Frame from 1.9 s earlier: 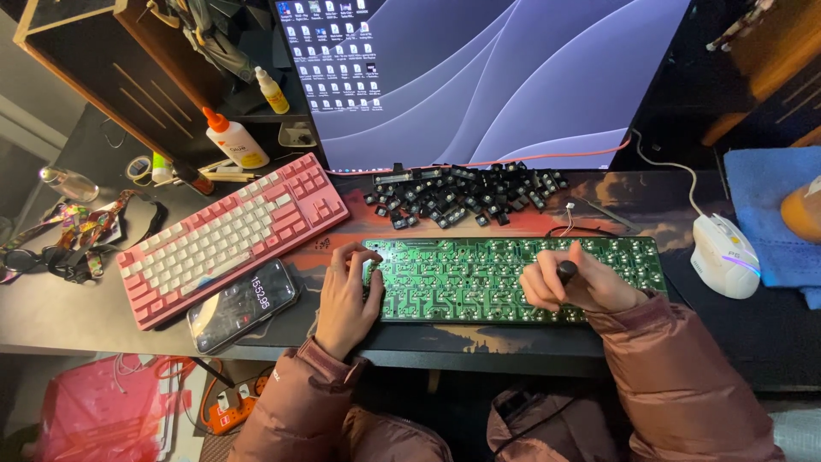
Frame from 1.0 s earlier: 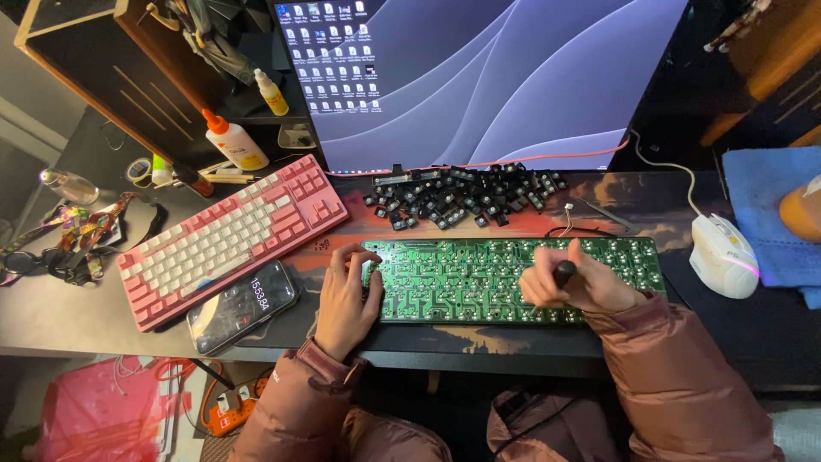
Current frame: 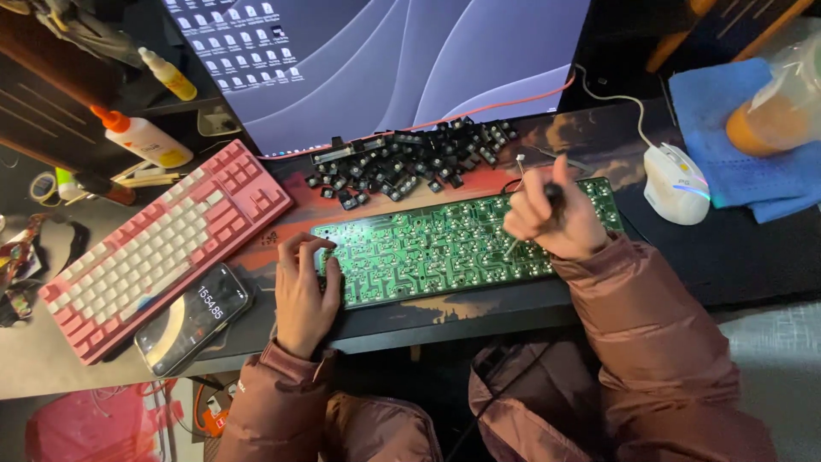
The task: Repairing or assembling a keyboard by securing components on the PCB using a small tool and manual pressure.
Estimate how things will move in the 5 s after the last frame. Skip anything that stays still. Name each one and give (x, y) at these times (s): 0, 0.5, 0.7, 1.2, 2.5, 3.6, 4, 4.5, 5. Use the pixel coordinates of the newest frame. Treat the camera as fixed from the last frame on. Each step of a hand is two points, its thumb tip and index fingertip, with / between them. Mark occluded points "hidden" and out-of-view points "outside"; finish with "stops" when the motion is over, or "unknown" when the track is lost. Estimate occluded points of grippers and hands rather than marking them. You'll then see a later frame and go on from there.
black-handled screwdriver: (545, 205) (539, 203) (535, 207) (525, 221) stops
right hand: (562, 159)/(545, 214) (552, 156)/(539, 212) (541, 164)/(534, 221) (540, 178)/(516, 216) (527, 183)/(519, 229) (531, 186)/(506, 210) (536, 183)/(508, 215) (528, 188)/(509, 218) (528, 184)/(510, 218)

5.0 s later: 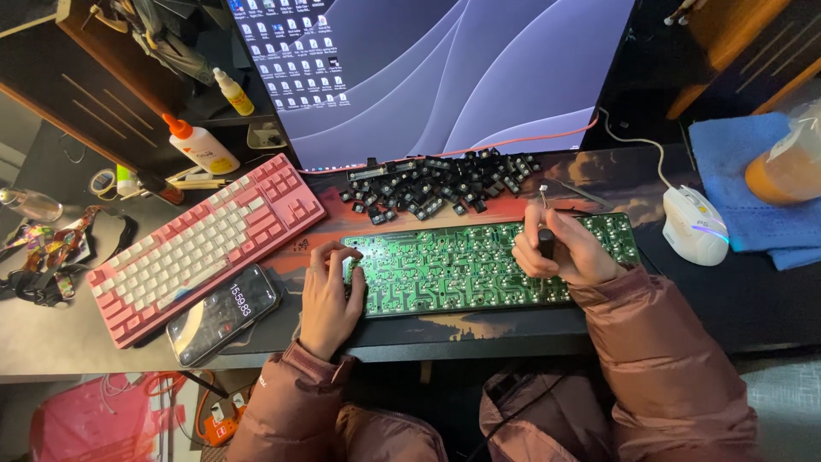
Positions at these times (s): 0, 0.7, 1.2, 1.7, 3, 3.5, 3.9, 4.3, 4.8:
black-handled screwdriver: (545, 244) (542, 244) (543, 245) (549, 247) (511, 188) (512, 186) (512, 186) (498, 204) (467, 231)
right hand: (551, 211)/(532, 242) (551, 220)/(530, 246) (551, 223)/(533, 251) (557, 210)/(539, 259) (527, 150)/(508, 177) (541, 154)/(511, 177) (539, 152)/(513, 175) (535, 172)/(505, 202) (487, 204)/(469, 227)

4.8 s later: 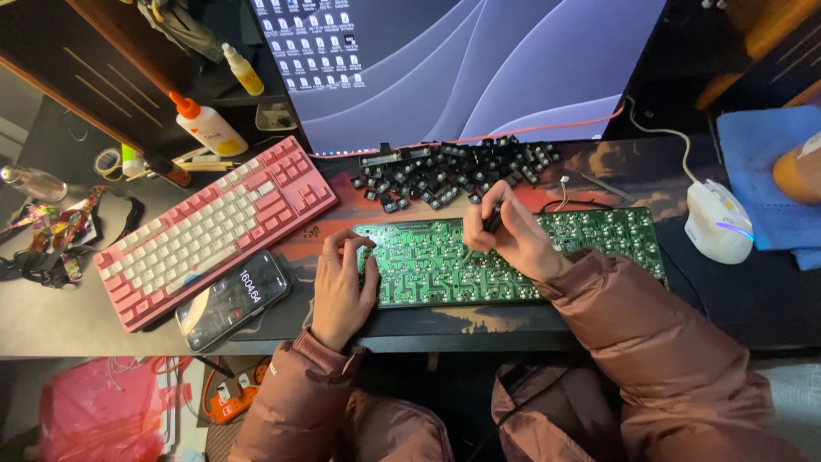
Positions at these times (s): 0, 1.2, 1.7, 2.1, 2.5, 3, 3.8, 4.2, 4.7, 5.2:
right hand: (511, 198)/(491, 221) (521, 195)/(485, 227) (520, 198)/(484, 229) (518, 193)/(491, 204) (519, 193)/(483, 224) (521, 193)/(488, 224) (513, 200)/(490, 215) (520, 193)/(476, 213) (518, 193)/(482, 220) (520, 195)/(485, 221)

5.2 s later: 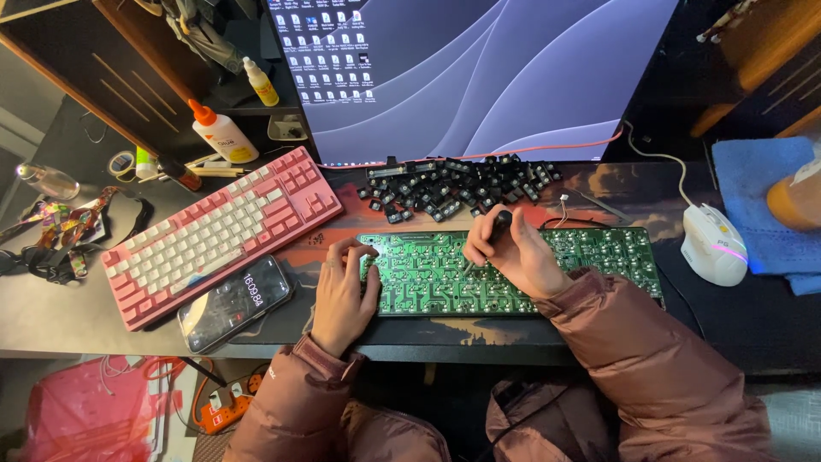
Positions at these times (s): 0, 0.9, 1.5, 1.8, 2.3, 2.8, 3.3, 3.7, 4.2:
black-handled screwdriver: (494, 232) (488, 249) (469, 246) (465, 242) (500, 204) (461, 201) (451, 208) stops
right hand: (522, 210)/(487, 234) (506, 231)/(493, 226) (466, 247)/(472, 232) (452, 243)/(460, 238) (488, 208)/(493, 204) (448, 204)/(466, 207) (438, 214)/(430, 185) (442, 217)/(431, 194) (432, 216)/(434, 188)

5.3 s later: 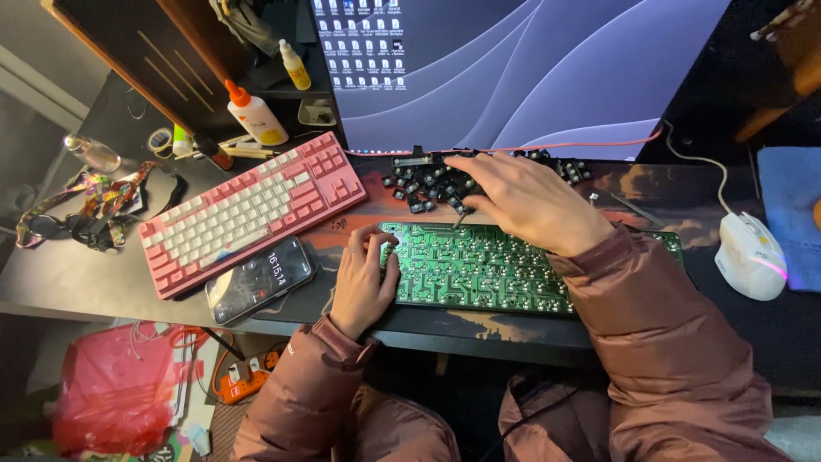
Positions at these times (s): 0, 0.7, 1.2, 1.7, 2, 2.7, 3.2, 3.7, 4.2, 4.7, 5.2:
black-handled screwdriver: (473, 198) (467, 200) (452, 249) (459, 260) (452, 259) (459, 270) (456, 264) (461, 269) (463, 265) (457, 264) (412, 257)
left hand: (393, 257)/(393, 243) (383, 252)/(376, 229) (382, 253)/(377, 223) (382, 253)/(377, 223) (382, 254)/(377, 223) (382, 255)/(376, 223) (383, 254)/(377, 224) (384, 254)/(377, 224) (384, 254)/(377, 224) (371, 255)/(376, 228) (376, 256)/(377, 227)
right hand: (457, 199)/(444, 168) (449, 212)/(450, 194) (438, 265)/(450, 259) (443, 278)/(439, 264) (435, 272)/(435, 252) (444, 286)/(434, 248) (442, 268)/(435, 241) (446, 280)/(440, 248) (445, 279)/(434, 239) (440, 278)/(437, 249) (389, 269)/(402, 260)

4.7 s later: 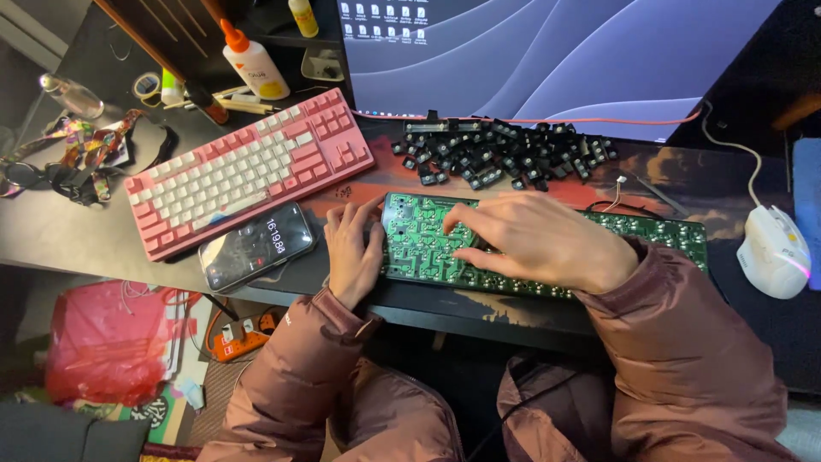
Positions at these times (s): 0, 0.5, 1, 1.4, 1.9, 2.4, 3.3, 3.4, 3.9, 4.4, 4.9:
black-handled screwdriver: (475, 244) (427, 234) (418, 248) (401, 255) hidden hidden (415, 242) (421, 250) (406, 234) (403, 241) (406, 243)
right hand: (456, 258)/(453, 226) (402, 245)/(415, 236) (398, 259)/(404, 252) (394, 270)/(393, 253) (395, 245)/(404, 240) (399, 253)/(394, 231) (398, 253)/(401, 226) (401, 256)/(395, 228) (385, 239)/(398, 241) (379, 246)/(392, 244) (389, 249)/(384, 225)

